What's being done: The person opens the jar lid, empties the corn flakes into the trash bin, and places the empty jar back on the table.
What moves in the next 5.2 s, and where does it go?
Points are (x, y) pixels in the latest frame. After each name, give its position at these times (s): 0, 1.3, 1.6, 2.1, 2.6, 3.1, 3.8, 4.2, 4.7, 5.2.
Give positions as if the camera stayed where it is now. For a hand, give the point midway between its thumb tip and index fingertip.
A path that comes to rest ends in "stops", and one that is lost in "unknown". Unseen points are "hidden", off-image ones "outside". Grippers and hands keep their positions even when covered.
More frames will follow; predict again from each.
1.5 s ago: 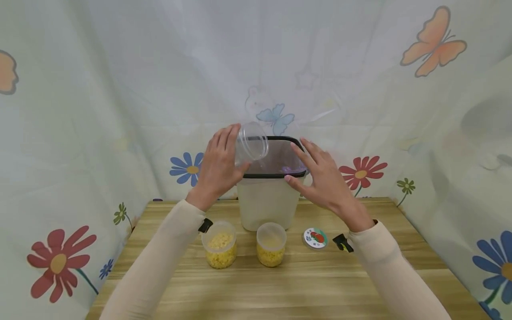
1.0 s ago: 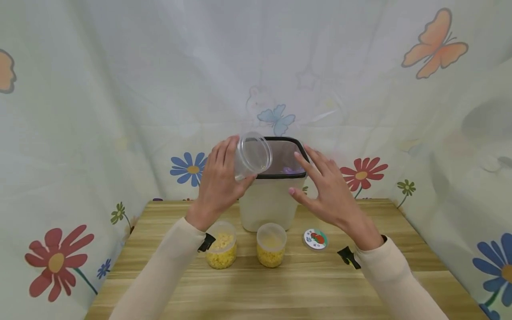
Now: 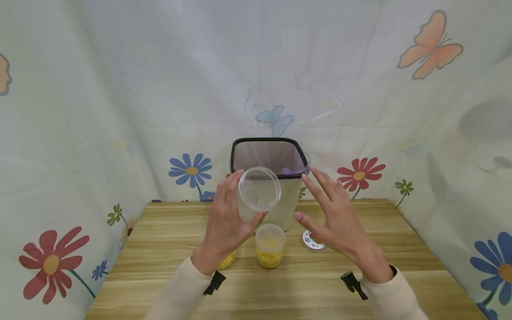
empty clear plastic jar: (258, 193) (272, 219) (276, 222) (292, 232) (306, 238) (317, 243) stops
left hand: (258, 191) (277, 216) (281, 220) (297, 229) (312, 235) (319, 240) (321, 244) stops
right hand: (302, 196) (314, 219) (319, 226) (329, 233) (340, 242) (347, 247) stops

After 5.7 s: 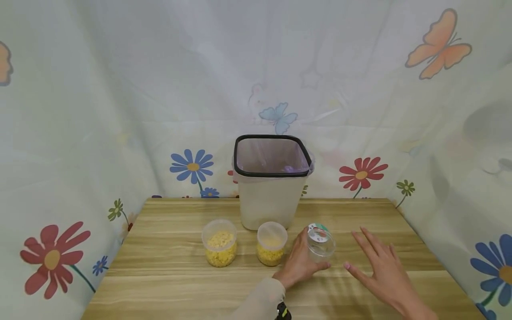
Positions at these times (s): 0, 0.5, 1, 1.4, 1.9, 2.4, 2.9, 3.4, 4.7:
left hand: (321, 241) (325, 237) (327, 232) (323, 233) (306, 233) (290, 230) (277, 230) (276, 232) (277, 237)
right hand: (349, 245) (350, 241) (349, 233) (341, 227) (329, 225) (312, 224) (299, 225) (295, 226) unknown

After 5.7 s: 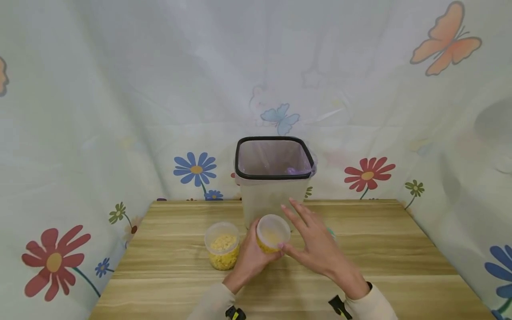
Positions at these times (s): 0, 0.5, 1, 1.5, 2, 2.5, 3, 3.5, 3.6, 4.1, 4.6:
right hand: (284, 224) (272, 226) (269, 222) (268, 225) (270, 229) (272, 231) (272, 237) (272, 242) (273, 242) (271, 232) (272, 223)

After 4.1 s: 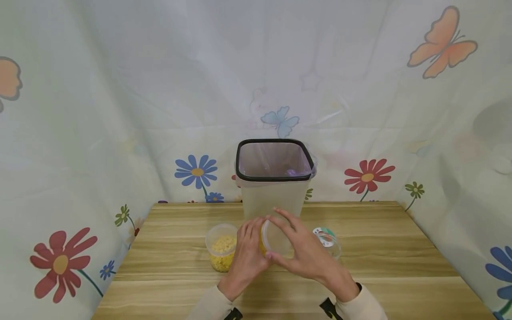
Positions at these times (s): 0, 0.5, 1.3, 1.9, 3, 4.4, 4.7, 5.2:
right hand: (271, 234) (272, 225) (271, 236) (272, 241) (273, 224) (272, 232) (274, 222) (271, 220)

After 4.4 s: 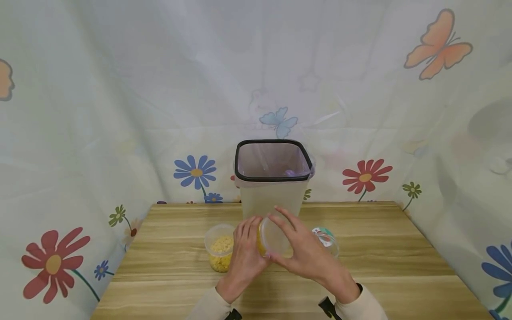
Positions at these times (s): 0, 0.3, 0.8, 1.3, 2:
right hand: (271, 232) (273, 222) (270, 220) (271, 229) (272, 229)

